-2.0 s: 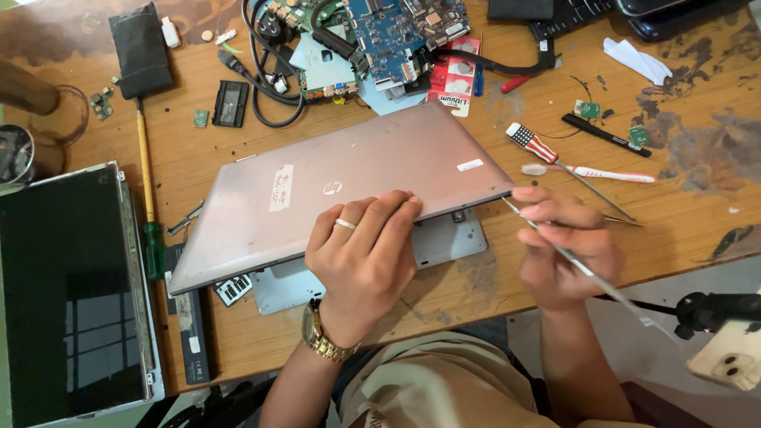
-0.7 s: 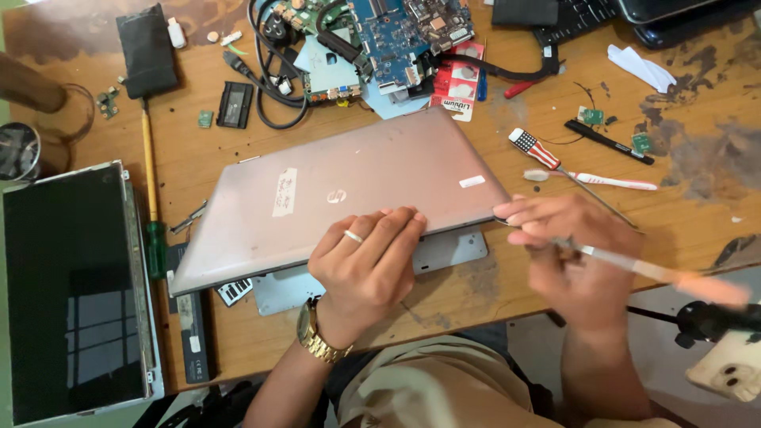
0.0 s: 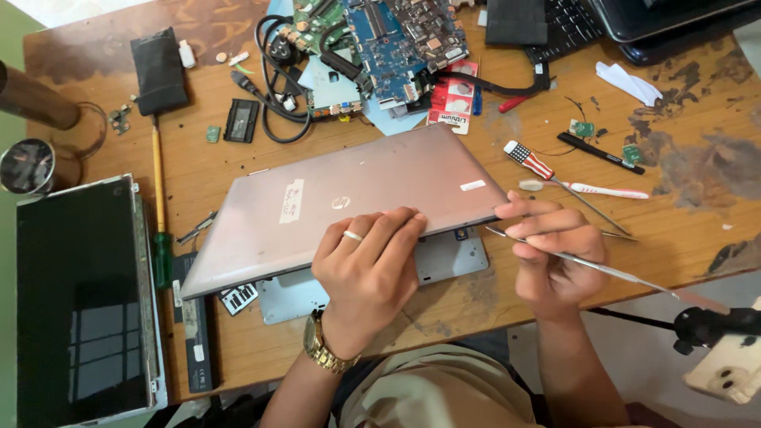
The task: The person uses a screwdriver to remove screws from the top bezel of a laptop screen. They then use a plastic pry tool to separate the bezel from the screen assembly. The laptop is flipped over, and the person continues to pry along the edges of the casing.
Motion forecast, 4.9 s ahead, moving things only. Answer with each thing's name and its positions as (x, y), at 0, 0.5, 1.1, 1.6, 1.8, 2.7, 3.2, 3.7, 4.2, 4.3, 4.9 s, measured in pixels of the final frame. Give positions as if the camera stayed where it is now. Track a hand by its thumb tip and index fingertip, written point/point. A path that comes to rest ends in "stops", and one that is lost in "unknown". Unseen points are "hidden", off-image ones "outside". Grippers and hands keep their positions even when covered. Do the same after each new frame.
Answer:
metal spatula pry tool: (601, 267) (590, 261) (561, 285) (588, 225) (567, 194) (537, 295) (516, 310) (548, 247) (549, 279) (547, 283) (527, 300)
left hand: (402, 234)/(418, 214) (403, 238)/(418, 214) (405, 246)/(418, 218) (405, 243)/(418, 217) (407, 243)/(420, 218) (356, 263)/(346, 242) stops
right hand: (523, 239)/(543, 236) (494, 229)/(518, 233) (484, 232)/(504, 240) (489, 215)/(503, 220) (496, 210)/(508, 216) (467, 256)/(491, 262) (450, 252)/(468, 260) (456, 236)/(474, 244) (467, 250)/(484, 257) (469, 251)/(488, 258) (452, 255)/(469, 267)

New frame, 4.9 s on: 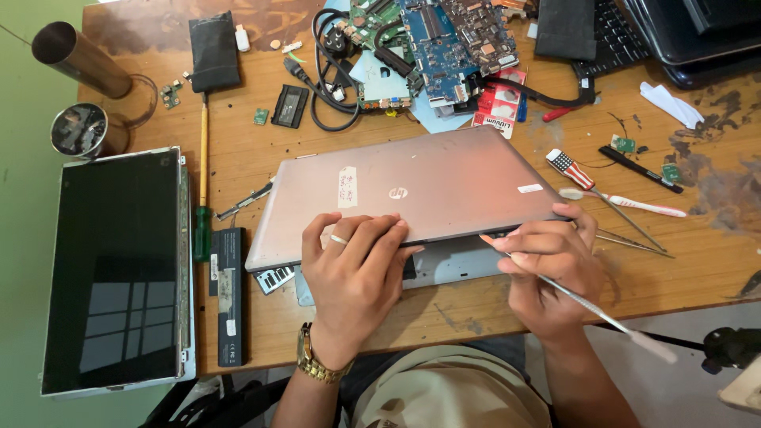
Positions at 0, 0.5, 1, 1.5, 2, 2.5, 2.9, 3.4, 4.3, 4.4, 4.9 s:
metal spatula pry tool: (575, 296) (520, 319) (562, 286) (529, 298) (481, 306) (482, 304) (480, 277) (471, 293) (463, 305) (444, 320) (455, 321)
left hand: (407, 241)/(402, 226) (411, 241)/(403, 224) (410, 240)/(402, 224) (354, 250)/(330, 238) (323, 258)/(259, 229) (325, 252)/(268, 229) (329, 253)/(272, 229) (325, 256)/(266, 223) (321, 258)/(267, 225) stops
right hand: (500, 248)/(519, 260) (469, 262)/(492, 270) (492, 241)/(509, 250) (462, 253)/(478, 263) (418, 269)/(430, 274) (414, 259)/(426, 267) (405, 253)/(422, 257) (405, 251)/(417, 260) (400, 263)/(411, 270) (395, 270)/(410, 278) (393, 267)/(405, 279)

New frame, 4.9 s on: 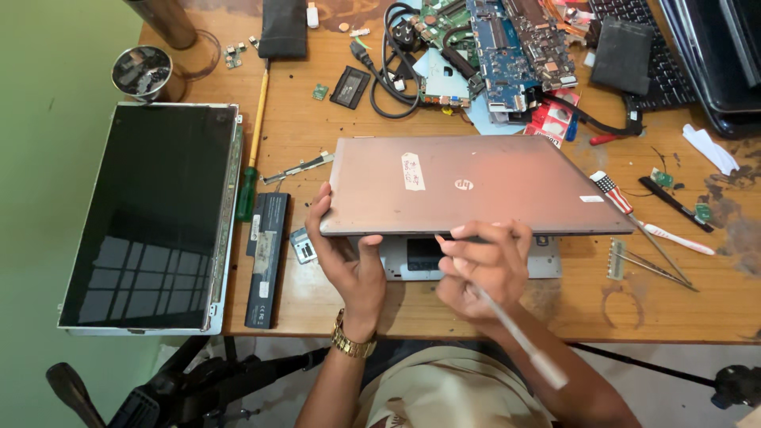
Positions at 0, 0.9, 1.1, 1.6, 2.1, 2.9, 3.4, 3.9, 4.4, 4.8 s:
metal spatula pry tool: (499, 311) (495, 311) (515, 307) (499, 314) (525, 283) (532, 302) (545, 301) (518, 305) (559, 261) (560, 242)
left hand: (380, 229)/(327, 196) (383, 225)/(331, 195) (385, 229)/(331, 196) (385, 228)/(332, 196) (387, 227)/(336, 197) (398, 232)/(348, 212) (403, 249)/(350, 213) stops
right hand: (441, 253)/(458, 264) (450, 251)/(465, 264) (462, 245)/(478, 260) (462, 254)/(469, 257) (461, 247)/(470, 255) (480, 249)/(487, 255) (487, 248)/(503, 259) (486, 255)/(494, 260) (495, 249)/(495, 238) (498, 233)/(489, 235)

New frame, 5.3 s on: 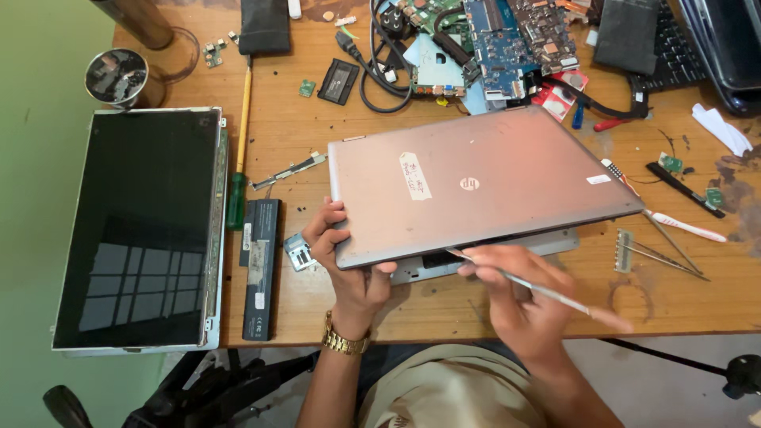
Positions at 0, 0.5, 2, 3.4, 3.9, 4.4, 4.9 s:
silver HP laptop: (471, 197) (470, 196) (470, 193) (473, 196) (462, 228) (457, 212) (454, 197)
metal spatula pry tool: (537, 289) (512, 293) (498, 261) (535, 295) (531, 319) (535, 360) (587, 319)
left hand: (398, 260)/(346, 228) (401, 259)/(348, 229) (386, 263)/(357, 232) (380, 257)/(357, 232) (348, 261)/(317, 238) (306, 91)/(289, 85) (320, 46)/(300, 44)
right hand: (481, 267)/(477, 257) (460, 267)/(456, 258) (443, 252)/(436, 253) (506, 278)/(528, 276) (481, 320)/(514, 279) (492, 340)/(508, 323) (550, 285)/(560, 281)

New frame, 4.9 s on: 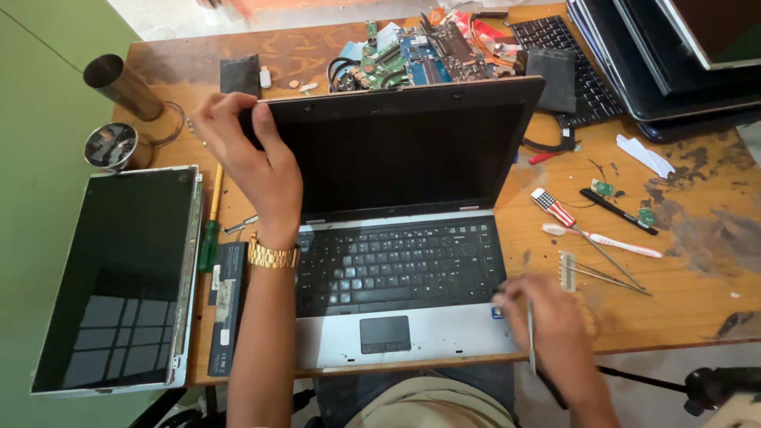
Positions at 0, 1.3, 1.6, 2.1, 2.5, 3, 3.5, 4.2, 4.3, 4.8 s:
silver HP laptop: (396, 224) (389, 221) (392, 217) (399, 217) (401, 214) (402, 213) (399, 211) (405, 212) (402, 210) (444, 196)
metal spatula pry tool: (530, 333) (534, 262) (534, 262) (534, 262) (534, 262) (534, 262) (534, 262) (534, 262) (534, 262) (550, 234)
left hand: (269, 104)/(254, 104) (276, 127)/(252, 101) (279, 126)/(252, 104) (278, 121)/(255, 103) (279, 120)/(256, 102) (278, 120)/(255, 106) (274, 119)/(251, 107) (267, 122)/(237, 99) (266, 122)/(229, 95) (472, 138)/(463, 97)
right hand: (504, 304)/(513, 300) (524, 115)/(541, 89) (531, 108)/(545, 93) (532, 122)/(551, 100) (533, 121)/(547, 103) (526, 132)/(537, 116) (526, 136)/(541, 119) (536, 210)/(550, 217) (520, 234)/(541, 245) (540, 236)/(541, 222)

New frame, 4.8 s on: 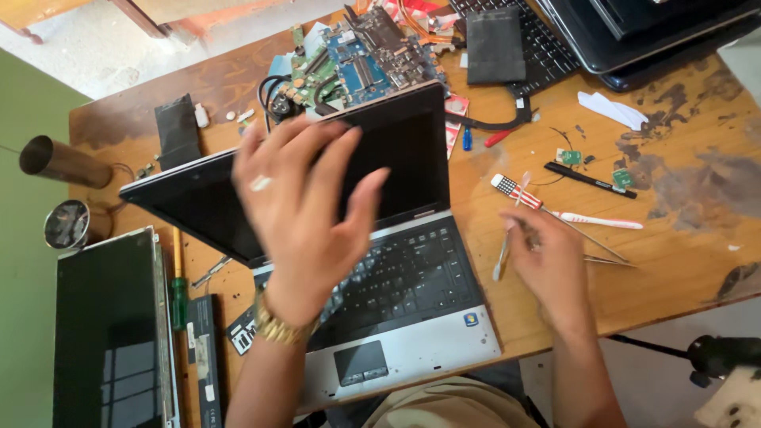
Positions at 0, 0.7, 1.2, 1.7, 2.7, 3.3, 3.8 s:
silver HP laptop: (354, 241) (394, 203) (402, 206) (402, 210) (413, 209) stops
metal spatula pry tool: (510, 227) (548, 199) (547, 163) (531, 143) (527, 168) (530, 263) (544, 188)
left hand: (373, 168)/(342, 132) (446, 153)/(415, 131) (438, 186)/(426, 134) (439, 180)/(431, 142) (448, 176)/(460, 154) (445, 180)/(470, 161) (448, 185)/(468, 170)
right hand: (509, 223)/(509, 207) (514, 212)/(505, 204) (516, 177)/(511, 175) (505, 161)/(498, 166) (507, 180)/(498, 178) (468, 220)/(498, 209) (498, 191)/(500, 188)

